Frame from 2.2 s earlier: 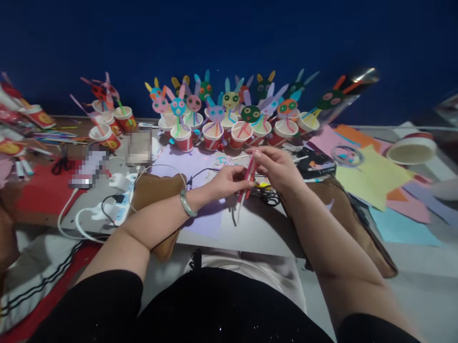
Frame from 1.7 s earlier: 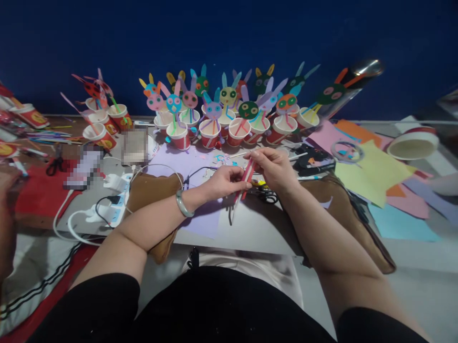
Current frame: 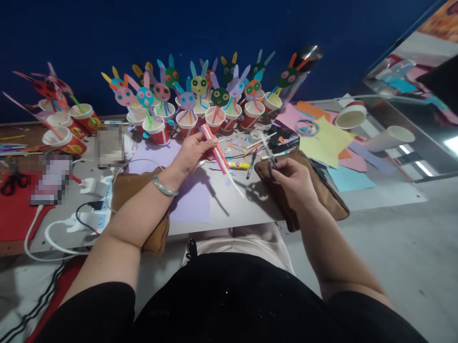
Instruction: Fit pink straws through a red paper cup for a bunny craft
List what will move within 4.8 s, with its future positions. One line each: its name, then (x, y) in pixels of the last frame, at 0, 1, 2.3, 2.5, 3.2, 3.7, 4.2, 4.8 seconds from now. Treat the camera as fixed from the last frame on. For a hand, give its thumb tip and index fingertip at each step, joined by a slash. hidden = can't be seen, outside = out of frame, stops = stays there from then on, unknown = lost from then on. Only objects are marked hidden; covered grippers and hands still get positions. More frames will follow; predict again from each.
bundle of pink and white straws: (218, 152) (237, 167) (224, 157) (223, 157) (220, 156) (223, 152) stops
black-handled scissors: hidden (278, 144) (238, 173) (238, 173) (236, 173) (238, 172) (241, 169) (251, 165)
left hand: (222, 139)/(214, 140) (234, 152)/(230, 149) (236, 152)/(229, 154) (234, 150)/(228, 153) (233, 147)/(226, 152) (233, 151)/(227, 155) (236, 154)/(229, 159) (235, 152)/(226, 157)

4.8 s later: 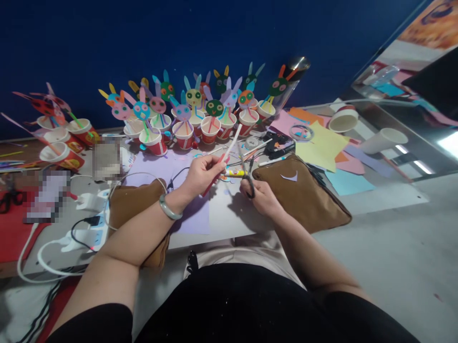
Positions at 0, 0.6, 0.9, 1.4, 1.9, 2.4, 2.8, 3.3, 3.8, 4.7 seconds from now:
bundle of pink and white straws: (220, 165) (210, 162) (206, 176) (208, 156) (218, 162) (212, 156) (211, 153) (231, 178) (254, 153) (217, 174)
black-handled scissors: (248, 175) (195, 191) (200, 151) (256, 151) (256, 160) (252, 161) (236, 155) stops
left hand: (231, 162)/(223, 166) (215, 165)/(212, 165) (215, 163)/(211, 161) (212, 157)/(214, 155) (216, 167)/(219, 167) (210, 161)/(213, 159) (210, 160)/(213, 158) (224, 181)/(226, 184) (246, 199)/(240, 192) (226, 175)/(225, 174)
right hand: (241, 177)/(251, 194) (193, 195)/(212, 194) (200, 159)/(212, 158) (250, 154)/(257, 152) (249, 167)/(248, 158) (257, 156)/(255, 157) (336, 127)/(354, 108) (237, 190)/(234, 185) (248, 179)/(246, 183) (255, 169)/(248, 161)

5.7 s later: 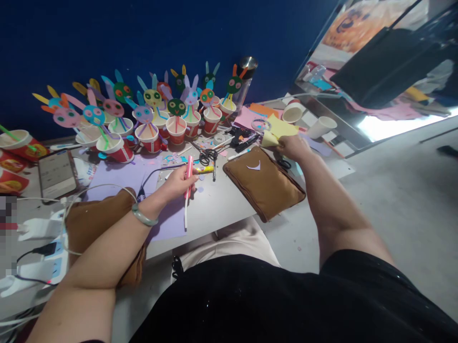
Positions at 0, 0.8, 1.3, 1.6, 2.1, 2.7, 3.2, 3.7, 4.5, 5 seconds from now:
bundle of pink and white straws: (189, 178) (189, 176) (188, 177) (188, 174) (187, 174) (184, 171) (188, 170) (199, 170) (179, 157) (171, 154)
yellow paper sheets: (278, 131) (284, 124) (277, 138) stops
pink paper sheet: (247, 118) (247, 118) (245, 116) (248, 115) (267, 111) (252, 118) stops
left hand: (197, 177)/(198, 173) (197, 176)/(198, 172) (197, 175)/(197, 171) (196, 173)/(196, 169) (195, 173)/(195, 168) (193, 168)/(192, 165) (197, 166)/(196, 166) (209, 178)/(201, 186) (189, 156)/(186, 164) (177, 143)/(177, 156)
right hand: (276, 147)/(277, 146) (289, 133)/(291, 131) (250, 126)/(252, 123) (249, 124)/(253, 124) (269, 118)/(268, 121) (236, 129)/(232, 129) (200, 186)/(203, 187) (196, 191)/(202, 199) (212, 192)/(210, 193) (148, 220)/(149, 211)

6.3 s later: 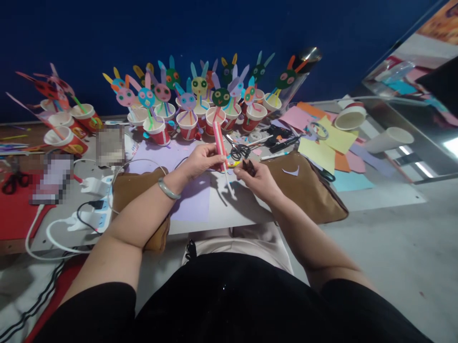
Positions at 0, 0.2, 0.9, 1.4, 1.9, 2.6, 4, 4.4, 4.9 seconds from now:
bundle of pink and white straws: (220, 149) (220, 149) (226, 150) (228, 158) (227, 160) (232, 161) (225, 159) (222, 172) (233, 144)
small dark pointed snips: (248, 168) (242, 173) (250, 176) (324, 166) (381, 159) hidden (314, 105) (296, 116) (274, 130)
red paper cup: hidden hidden hidden hidden hidden (358, 110) (279, 109) (223, 145) (229, 141)
left hand: (232, 159)/(226, 155) (232, 157)/(227, 153) (237, 164)/(226, 160) (237, 171)/(227, 162) (235, 171)/(224, 156) (238, 167)/(224, 158) (231, 169)/(224, 157) (230, 166)/(223, 159) (231, 163)/(215, 138)
right hand: (233, 169)/(238, 174) (224, 176)/(228, 184) (236, 177)/(240, 183) unknown

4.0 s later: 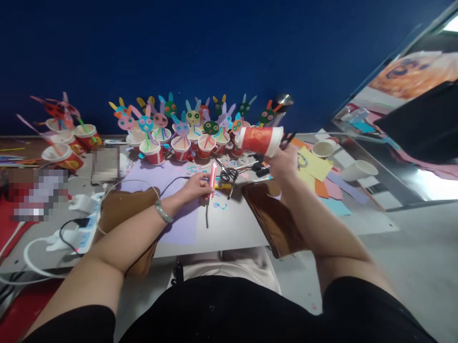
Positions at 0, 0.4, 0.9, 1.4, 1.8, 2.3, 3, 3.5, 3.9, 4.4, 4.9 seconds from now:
bundle of pink and white straws: (213, 181) (210, 194) (218, 169) stops
small dark pointed snips: (287, 141) (273, 149) (255, 159) (237, 169) (214, 178) (204, 181) (205, 178) (206, 177) (206, 178) (205, 178) (206, 175)
red paper cup: (260, 141) (212, 169) (217, 165) (213, 175) (189, 156) (193, 161) (195, 164) (195, 165) (195, 165) (192, 164) (191, 160)
left hand: (218, 191)/(213, 178) (217, 188)/(211, 181) (218, 185)/(205, 161) (218, 188)/(212, 167) (184, 143)/(198, 153) (186, 148)/(199, 157) (189, 151)/(201, 163) (190, 152)/(200, 164) (190, 152)/(201, 164) (188, 151)/(197, 161) (189, 151)/(196, 162)
right hand: (264, 140)/(269, 147) (209, 169)/(219, 173) (220, 163)/(227, 168) (222, 163)/(224, 173) (216, 175)/(211, 190) (204, 184)/(210, 193) (204, 179)/(209, 191) (205, 180)/(210, 190) (204, 181)/(204, 183) (202, 181)/(206, 186) (202, 178)/(208, 187)

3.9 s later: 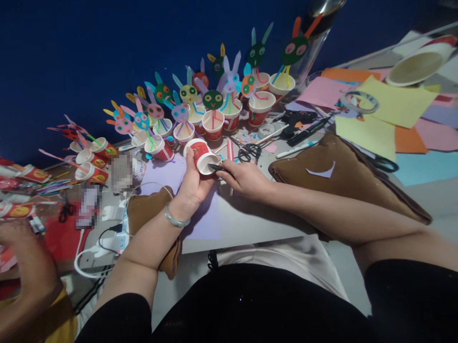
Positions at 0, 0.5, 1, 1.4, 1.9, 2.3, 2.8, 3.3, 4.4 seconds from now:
small dark pointed snips: (218, 168) (216, 168) (216, 164) (221, 169) (217, 169) (216, 164) (217, 166) (229, 173) (221, 161)
red paper cup: (201, 156) (198, 155) (194, 152) (193, 151) (193, 150) (193, 150) (196, 151) (195, 144) (199, 139)
left hand: (190, 143)/(209, 152) (188, 142)/(204, 149) (187, 142)/(202, 151) (186, 143)/(201, 151) (187, 142)/(200, 150) (189, 143)/(202, 152) (192, 144)/(203, 151) (201, 153)/(200, 142) (202, 147)/(202, 142)
right hand: (216, 172)/(217, 173) (213, 172)/(220, 177) (211, 169)/(221, 178) (212, 166)/(220, 178) (211, 165)/(220, 179) (220, 168)/(221, 167) (213, 170)/(219, 173) (216, 160)/(220, 175) (215, 163)/(227, 173)

